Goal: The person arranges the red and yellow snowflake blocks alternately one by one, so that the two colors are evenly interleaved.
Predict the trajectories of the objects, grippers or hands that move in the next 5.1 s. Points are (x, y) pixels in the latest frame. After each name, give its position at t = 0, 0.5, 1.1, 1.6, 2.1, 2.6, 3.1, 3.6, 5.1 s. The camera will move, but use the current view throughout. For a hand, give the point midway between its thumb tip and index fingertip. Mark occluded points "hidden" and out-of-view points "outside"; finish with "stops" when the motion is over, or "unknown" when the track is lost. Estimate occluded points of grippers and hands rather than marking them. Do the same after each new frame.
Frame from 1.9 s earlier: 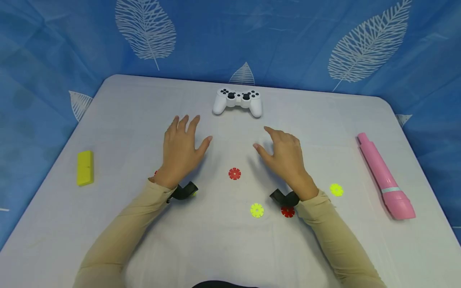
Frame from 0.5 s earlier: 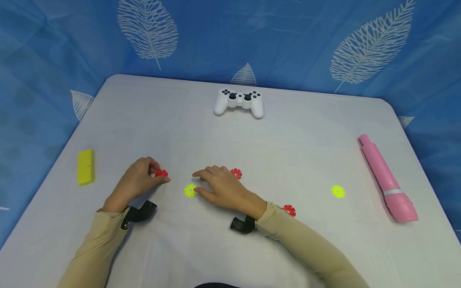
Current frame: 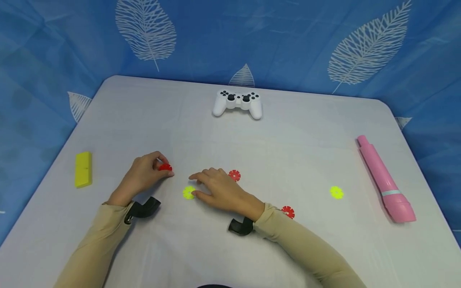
red snowflake block: (165, 168) (197, 141) (203, 137) stops
left hand: (170, 168) (200, 139) (206, 135) stops
right hand: (193, 187) (193, 188) (195, 183) (191, 188) (188, 190) (189, 191) (189, 192) (189, 192) (185, 198)

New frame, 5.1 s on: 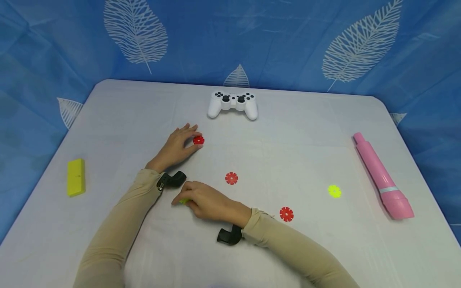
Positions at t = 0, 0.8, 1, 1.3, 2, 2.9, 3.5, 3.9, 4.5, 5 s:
yellow snowflake block: (184, 201) (191, 193) (197, 183) (209, 160) (215, 136) (210, 136) (209, 138) stops
right hand: (181, 203) (187, 196) (192, 185) (205, 162) (213, 135) (209, 136) (208, 139) (208, 139) (209, 142) (223, 159)

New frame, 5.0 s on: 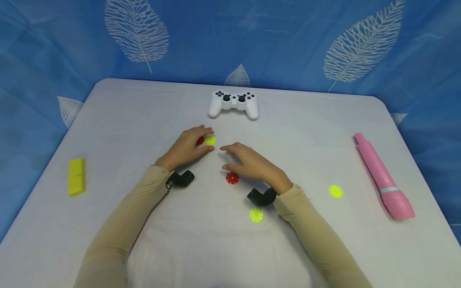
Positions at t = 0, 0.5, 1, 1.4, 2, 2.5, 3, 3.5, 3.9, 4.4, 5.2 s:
right hand: (224, 159) (233, 182) (232, 181) (232, 182) (232, 182) (232, 179) (233, 181) (235, 181) (233, 181) (230, 186) (231, 185)

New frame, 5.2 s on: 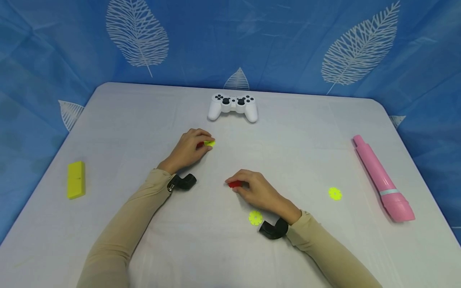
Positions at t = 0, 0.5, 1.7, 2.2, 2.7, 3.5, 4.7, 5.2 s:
red snowflake block: (235, 184) (245, 166) (221, 138) (222, 138) (221, 141) stops
left hand: (214, 144) (214, 143) (214, 144) (214, 143) (213, 143) (213, 143) (225, 142) (224, 143)
right hand: (230, 186) (241, 166) (219, 137) (220, 139) (219, 141) (218, 142) (241, 185) (256, 213)

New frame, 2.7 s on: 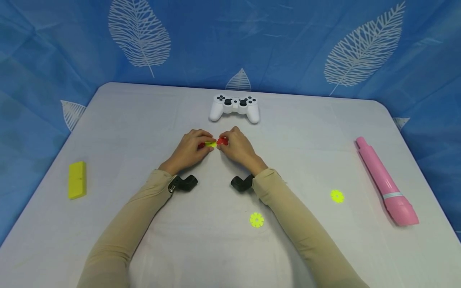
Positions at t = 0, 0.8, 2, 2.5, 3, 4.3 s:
left hand: (215, 144) (215, 145) (226, 143) stops
right hand: (220, 142) (220, 143) (242, 187) (258, 216) (256, 221) (255, 226)

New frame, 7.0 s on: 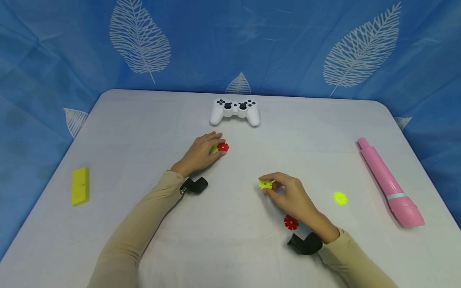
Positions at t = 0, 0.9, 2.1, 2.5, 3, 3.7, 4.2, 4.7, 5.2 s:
yellow snowflake block: (266, 185) (236, 139) (235, 144) stops
right hand: (263, 187) (234, 139) (234, 145) (232, 145) (234, 144) (256, 165) (266, 190) (282, 210) (289, 219)

